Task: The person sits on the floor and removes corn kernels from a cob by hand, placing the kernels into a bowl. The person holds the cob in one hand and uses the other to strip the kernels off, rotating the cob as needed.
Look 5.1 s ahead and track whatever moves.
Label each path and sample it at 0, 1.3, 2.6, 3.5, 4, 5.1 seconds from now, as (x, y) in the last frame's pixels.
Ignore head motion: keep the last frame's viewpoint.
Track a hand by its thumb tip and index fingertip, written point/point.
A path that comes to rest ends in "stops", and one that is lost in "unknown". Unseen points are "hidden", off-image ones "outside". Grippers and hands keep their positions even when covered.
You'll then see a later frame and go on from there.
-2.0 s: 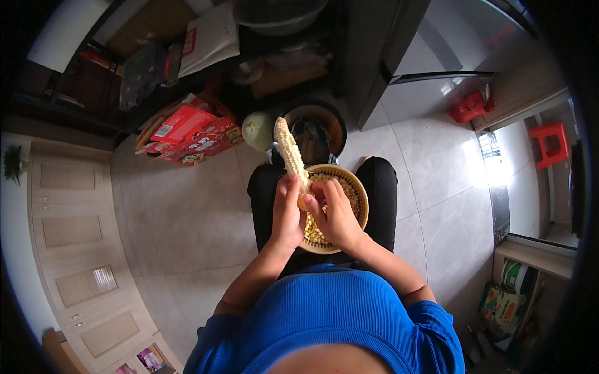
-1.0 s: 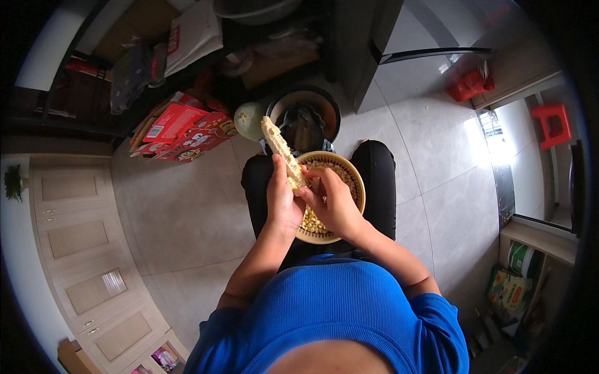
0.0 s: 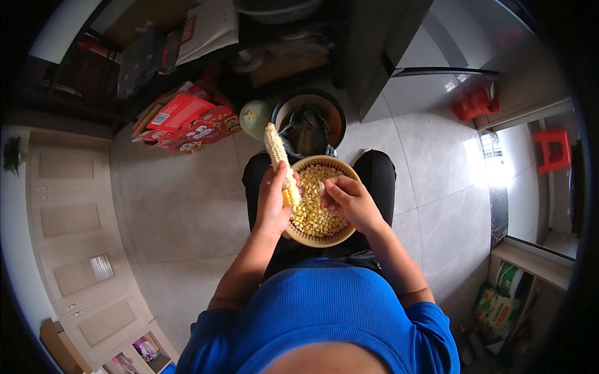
partly shelled corn cob: (282, 166) (279, 142) (294, 178) (291, 174) (298, 172) (299, 169)
left hand: (281, 162)/(288, 167) (280, 141)/(288, 145) (281, 165)/(302, 172) (274, 159)/(297, 168) (284, 156)/(304, 168) (287, 154)/(306, 167)
right hand: (329, 181)/(322, 188) (298, 172)/(300, 168) (318, 205)/(321, 192) (325, 203)/(325, 194) (334, 202)/(333, 190) (333, 204)/(330, 191)

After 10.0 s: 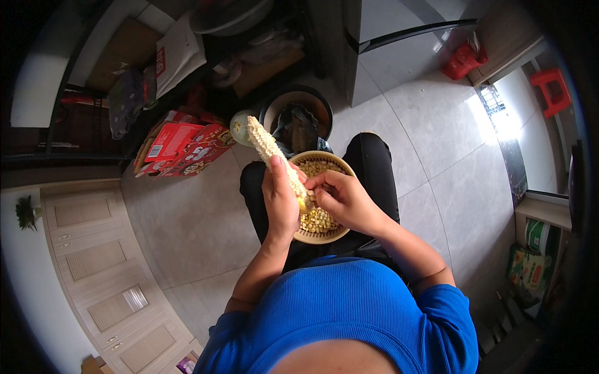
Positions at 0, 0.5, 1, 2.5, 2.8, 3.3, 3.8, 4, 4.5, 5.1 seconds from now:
partly shelled corn cob: (278, 163) (273, 162) (274, 161) (273, 169) (275, 169) (278, 169) (278, 166) (279, 174) (285, 180) (281, 172)
left hand: (270, 158)/(294, 169) (274, 166)/(294, 170) (273, 156)/(292, 169) (279, 159)/(283, 165) (284, 161)/(287, 164) (287, 159)/(289, 161) (283, 155)/(287, 162) (286, 164)/(291, 169) (289, 169)/(293, 172) (282, 167)/(292, 171)
right hand: (316, 195)/(310, 187) (307, 194)/(306, 191) (306, 202)/(311, 190) (301, 192)/(303, 185) (302, 190)/(303, 183) (304, 185)/(307, 182) (307, 180)/(307, 180) (305, 200)/(309, 191) (316, 196)/(312, 192) (304, 193)/(308, 192)

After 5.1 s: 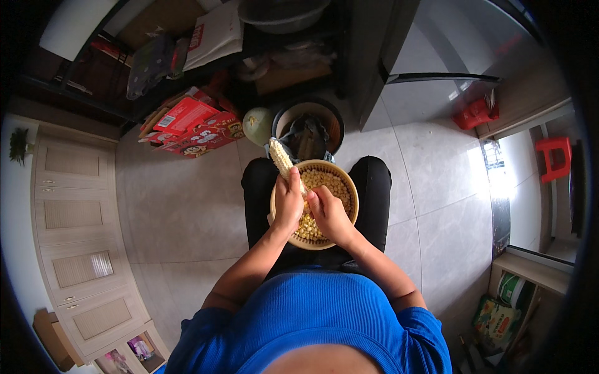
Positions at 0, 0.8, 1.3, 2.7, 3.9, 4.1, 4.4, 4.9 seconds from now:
left hand: (293, 168)/(299, 174) (300, 163)/(302, 166) (299, 162)/(304, 164) (279, 160)/(285, 168) (288, 161)/(293, 165) (290, 157)/(292, 162) (299, 163)/(298, 165) (289, 161)/(297, 166)
right hand: (308, 197)/(310, 197) (313, 192)/(309, 194) (312, 196)/(312, 189) (304, 195)/(306, 191) (315, 186)/(313, 186) (326, 180)/(316, 183) (309, 192)/(314, 188) (320, 186)/(315, 192)

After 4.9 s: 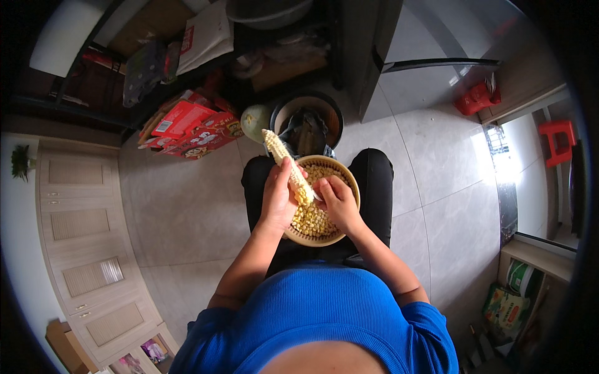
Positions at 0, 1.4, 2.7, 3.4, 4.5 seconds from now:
partly shelled corn cob: (289, 167) (273, 178) (275, 176) (276, 177) (262, 171)
left hand: (285, 159)/(294, 162) (287, 163)/(279, 170) (282, 153)/(276, 168) (285, 156)/(278, 168) (263, 151)/(262, 161)
right hand: (319, 182)/(315, 187) (304, 198)/(302, 195) (315, 189)/(312, 187) (310, 195)/(309, 194) (305, 147)/(301, 144)

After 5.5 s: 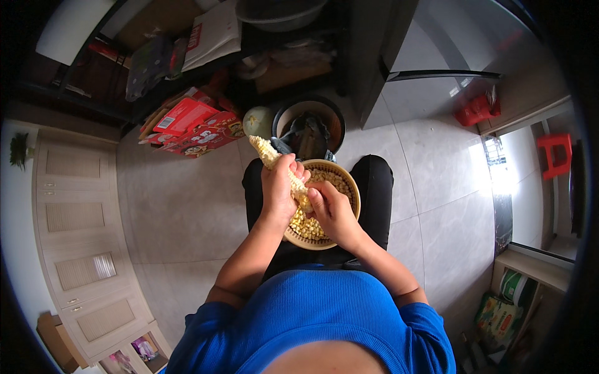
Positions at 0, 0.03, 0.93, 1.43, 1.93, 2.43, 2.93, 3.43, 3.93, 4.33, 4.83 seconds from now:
left hand: (294, 154)/(286, 167) (293, 154)/(286, 168) (289, 154)/(286, 163) (286, 156)/(282, 163) (297, 159)/(294, 163) (297, 159)/(295, 169) (277, 154)/(281, 169) (282, 156)/(281, 165) (283, 156)/(282, 162) (289, 157)/(285, 159) (289, 156)/(286, 169)
right hand: (309, 194)/(307, 191) (309, 194)/(308, 191) (312, 193)/(312, 190) (316, 185)/(315, 190) (310, 193)/(310, 196) (316, 189)/(311, 197) (314, 188)/(304, 195) (314, 189)/(310, 190) (311, 192)/(308, 191) (309, 196)/(311, 191) (322, 184)/(311, 193)

